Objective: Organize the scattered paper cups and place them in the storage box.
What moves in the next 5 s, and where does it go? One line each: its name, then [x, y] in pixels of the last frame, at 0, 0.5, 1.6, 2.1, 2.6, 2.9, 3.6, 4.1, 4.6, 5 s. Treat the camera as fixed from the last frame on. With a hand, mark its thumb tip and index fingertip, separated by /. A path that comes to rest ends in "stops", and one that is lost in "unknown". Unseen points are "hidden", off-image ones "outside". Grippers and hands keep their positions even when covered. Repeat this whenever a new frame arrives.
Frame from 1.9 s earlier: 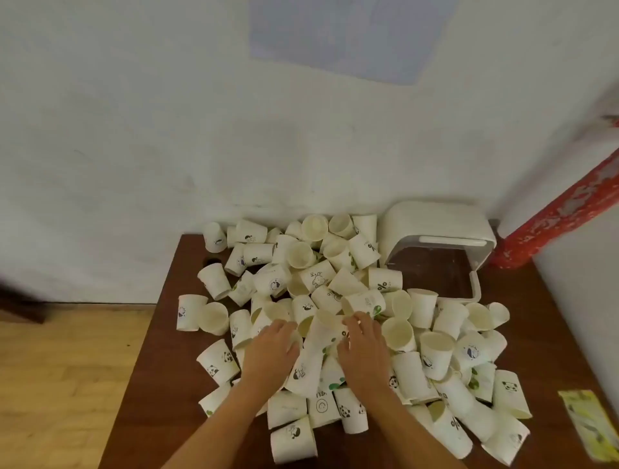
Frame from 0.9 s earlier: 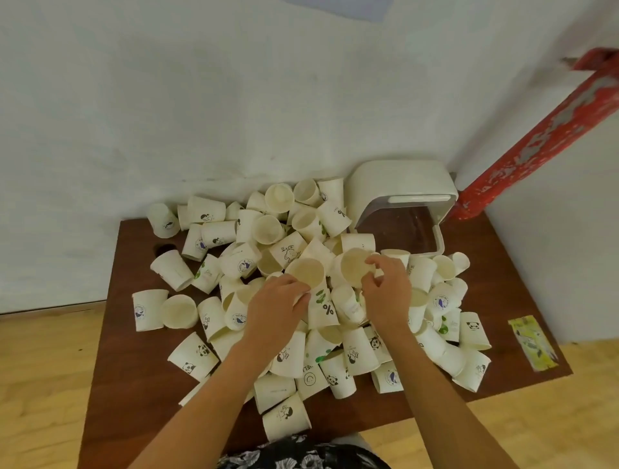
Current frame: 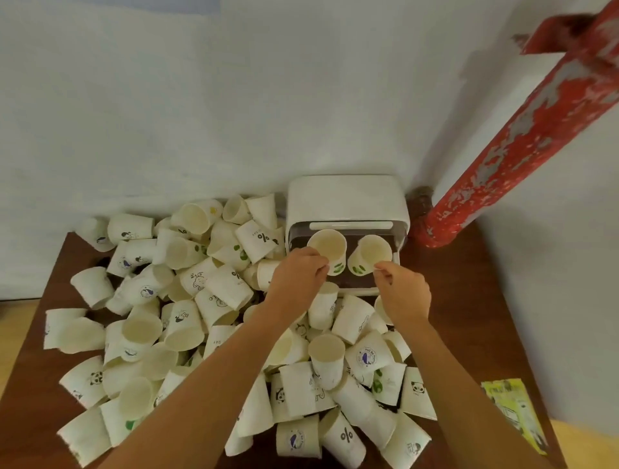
paper cup with green leaves: [328, 251] [357, 257] [357, 265] [357, 265] hidden hidden hidden hidden hidden hidden
paper cup with green leaves: [369, 254] [385, 260] [387, 269] [387, 269] hidden hidden hidden hidden hidden hidden
white paper cup: hidden hidden [331, 288] [347, 256] [350, 254] [349, 259] [357, 266] stops
white paper cup: [383, 309] [383, 309] [398, 312] [411, 269] [385, 267] stops
white paper cup: [353, 318] [353, 318] [353, 318] [353, 318] [353, 318] [353, 318] [372, 314] [362, 293] [359, 299] [360, 283]
white paper cup: [421, 300] [421, 300] [421, 300] [421, 300] [421, 300] [421, 300] [410, 301] [407, 303] [410, 315] [411, 296]
left hand: [324, 263]/[324, 267] [352, 269]/[351, 269] [328, 296]/[328, 290] [346, 274]/[346, 269] [346, 267]/[345, 268] [348, 275]/[347, 274] [376, 314]/[380, 296] [360, 304]/[364, 301] [362, 308]/[363, 304] [361, 291]/[363, 289]
right hand: [380, 270]/[375, 268] [389, 277]/[381, 271] [402, 333]/[391, 330] [408, 287]/[406, 283] [387, 283]/[381, 275] [380, 282]/[376, 284] [414, 316]/[415, 300] [414, 315]/[418, 297] [409, 332]/[421, 300] [418, 312]/[421, 310]

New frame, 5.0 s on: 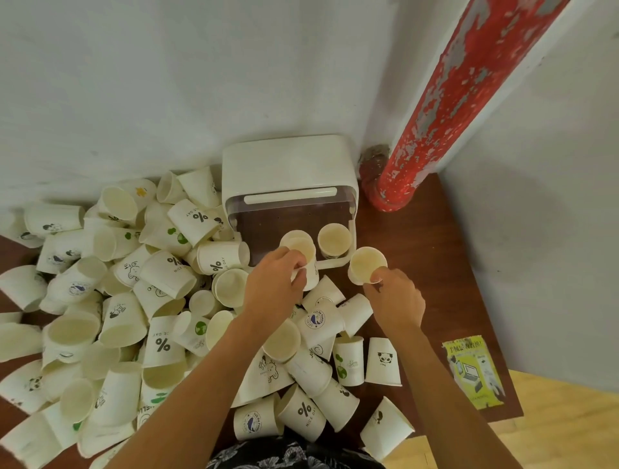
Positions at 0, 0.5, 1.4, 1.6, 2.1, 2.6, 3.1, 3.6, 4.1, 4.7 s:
white paper cup: [303, 259] [290, 233] [297, 245] [297, 245] [297, 245] hidden hidden hidden hidden hidden
white paper cup: [367, 266] [339, 233] [333, 239] [333, 239] [333, 239] [333, 239] hidden hidden hidden hidden
paper cup with blue whale: [320, 321] [320, 321] [328, 324] [329, 317] [316, 273] [286, 240] [289, 237] [294, 244] stops
white paper cup: [355, 313] [355, 313] [350, 315] [353, 311] [353, 308] [350, 239] [331, 231] [327, 235] stops
white paper cup: [231, 287] [231, 287] [231, 287] [231, 287] [231, 287] [231, 287] [231, 287] [231, 287] [231, 286] [267, 250]
paper cup with blue whale: [325, 292] [325, 292] [325, 292] [325, 292] [325, 292] [325, 292] [325, 292] [325, 292] [318, 290] [333, 248]
left hand: [302, 267]/[304, 265] [294, 252]/[294, 246] [327, 331]/[338, 305] [331, 316]/[332, 304] [311, 288]/[311, 283] [291, 258]/[292, 250] [299, 254]/[301, 242] [288, 269]/[293, 261] [250, 299]/[246, 288] [272, 267]/[272, 261]
right hand: [370, 283]/[374, 280] [345, 254]/[347, 243] [344, 334]/[344, 300] [352, 329]/[359, 292] [350, 322]/[360, 294] [348, 257]/[356, 253] [342, 251]/[342, 240] [334, 285]/[339, 282] [326, 291]/[329, 296] [338, 261]/[336, 254]

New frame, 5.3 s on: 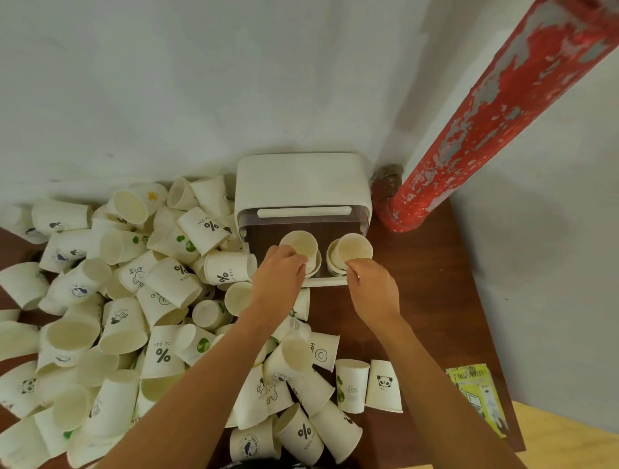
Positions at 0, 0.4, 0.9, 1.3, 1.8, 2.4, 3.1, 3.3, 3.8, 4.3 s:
white paper cup: [289, 359] [289, 359] [289, 359] [298, 353] [289, 340] [296, 291] [303, 254] [308, 258] [306, 261] [305, 256]
paper cup with green print: [351, 385] [351, 385] [351, 385] [351, 385] [349, 386] [365, 283] [346, 249] [346, 250] stops
left hand: [302, 264]/[303, 258] [311, 271]/[312, 267] [310, 280]/[314, 267] [299, 355]/[308, 335] [294, 369]/[299, 361] [299, 311]/[299, 308] [312, 269]/[312, 259] [312, 277]/[313, 266] [307, 298]/[308, 280] [310, 269]/[310, 259]
right hand: [352, 268]/[347, 263] [345, 273]/[342, 272] [348, 282]/[339, 266] [349, 350]/[340, 340] [358, 388]/[349, 372] [369, 305]/[365, 296] [355, 269]/[347, 258] [357, 274]/[351, 261] [346, 278]/[339, 266] [343, 270]/[336, 268]

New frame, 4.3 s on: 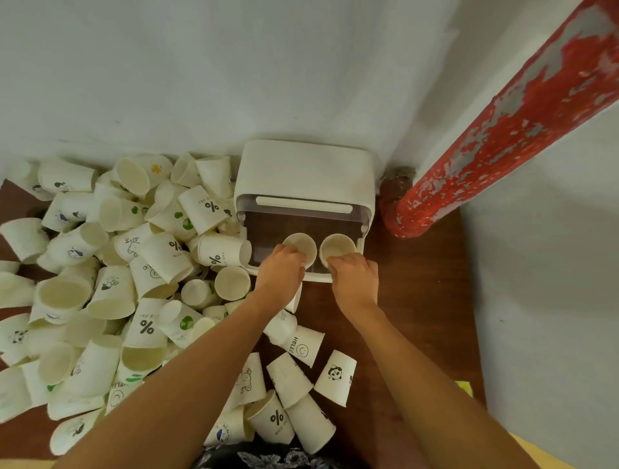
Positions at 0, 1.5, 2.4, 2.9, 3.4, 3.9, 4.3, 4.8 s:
white paper cup: [280, 327] [289, 338] [293, 354] [292, 268] [301, 248] stops
paper cup with panda: [336, 377] [331, 390] [343, 357] [359, 279] [340, 255] stops
paper cup with lettering: [283, 296] [283, 296] [283, 296] [283, 296] [283, 296] [290, 296] [300, 313] [291, 286]
paper cup with hello smiley: [306, 345] [306, 345] [306, 345] [306, 345] [306, 345] [317, 305] [330, 308] [344, 288]
left hand: [303, 264]/[305, 253] [282, 358]/[281, 318] [288, 362]/[285, 358] [291, 291]/[289, 286] [296, 266]/[296, 254] [291, 313]/[295, 283] [296, 325]/[305, 295] [293, 294]/[291, 289]
right hand: [337, 269]/[330, 266] [321, 400]/[325, 352] [362, 357]/[359, 334] [375, 291]/[387, 261] [350, 266]/[365, 238] [333, 312]/[334, 304] [338, 309]/[337, 315] [355, 279]/[352, 284]

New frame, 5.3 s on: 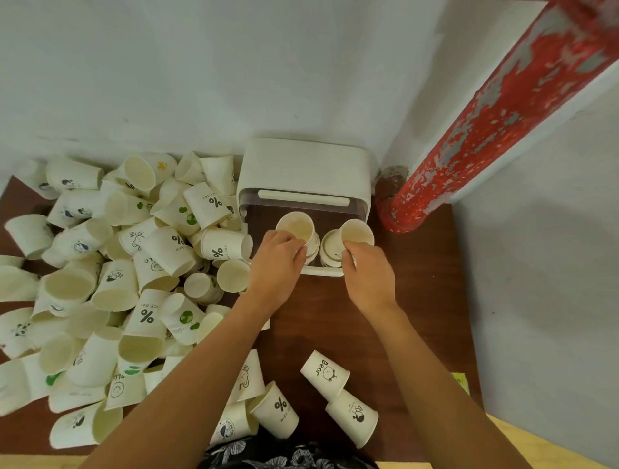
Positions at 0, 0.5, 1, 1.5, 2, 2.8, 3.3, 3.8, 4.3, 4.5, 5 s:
paper cup with lettering: [295, 230] [301, 242] [300, 243] [300, 243] [300, 243] [300, 243] hidden hidden hidden hidden hidden
paper cup with hello smiley: [354, 238] [339, 245] [339, 247] [339, 247] [339, 247] [339, 247] hidden hidden hidden hidden hidden
paper cup with deer print: [325, 374] [325, 374] [325, 374] [332, 375] [327, 356] [295, 264] [298, 227] [301, 237] [306, 244] stops
paper cup with black cartoon: [352, 418] [352, 418] [352, 418] [352, 409] [369, 374] [366, 288] [353, 243] [338, 242] stops
paper cup with black cartoon: [210, 327] [210, 327] [210, 327] [210, 327] [210, 327] [210, 327] [210, 327] [210, 327] [210, 327] [210, 327] [235, 332]
left hand: [301, 246]/[301, 242] [307, 256]/[307, 253] [319, 315]/[327, 305] [324, 376]/[331, 352] [324, 371]/[333, 331] [298, 282]/[299, 271] [301, 248]/[303, 239] [305, 248]/[308, 240] [311, 256]/[315, 250] [308, 259]/[311, 248] [226, 343]/[226, 312]
right hand: [347, 250]/[344, 245] [340, 262]/[332, 262] [353, 327]/[346, 317] [341, 408]/[354, 371] [361, 380]/[388, 350] [365, 297]/[352, 287] [337, 256]/[319, 246] [336, 256]/[338, 247] [340, 259]/[333, 260] [336, 255]/[331, 250] [275, 388]/[272, 357]

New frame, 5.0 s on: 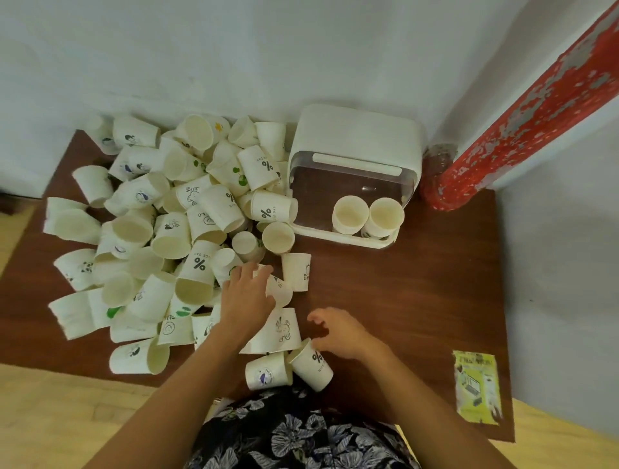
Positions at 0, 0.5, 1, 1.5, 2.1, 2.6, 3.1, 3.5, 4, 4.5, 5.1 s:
paper cup with black cartoon: [276, 290] [279, 293] [287, 280] [293, 268] [328, 209] [346, 204] [347, 213] stops
paper cup with percent sign: [310, 366] [312, 363] [311, 374] [320, 341] [398, 213] [385, 213] [382, 220] stops
paper cup with green print: [226, 265] [226, 265] [226, 265] [226, 265] [226, 265] [226, 265] [226, 265] [226, 265] [240, 268] [252, 275] [284, 243]
paper cup with animal drawing: [280, 330] [280, 330] [280, 330] [280, 330] [280, 330] [280, 330] [280, 330] [280, 330] [296, 293] [280, 290] [305, 282]
left hand: [269, 296]/[270, 268] [272, 307]/[269, 274] [279, 295]/[267, 283] [286, 276]/[283, 273] [327, 224]/[333, 215] [351, 215]/[354, 208] [351, 223]/[354, 218] [297, 245]/[302, 242] [244, 284]/[235, 252] [254, 292]/[242, 261] [286, 252]/[275, 222]
right hand: [311, 344]/[308, 317] [306, 360]/[308, 328] [292, 374]/[306, 329] [332, 327]/[331, 335] [406, 238]/[406, 230] [386, 228]/[383, 217] [379, 230]/[375, 230] [344, 260]/[339, 260] [310, 300]/[310, 297] [303, 300]/[298, 296] [337, 289]/[333, 280]

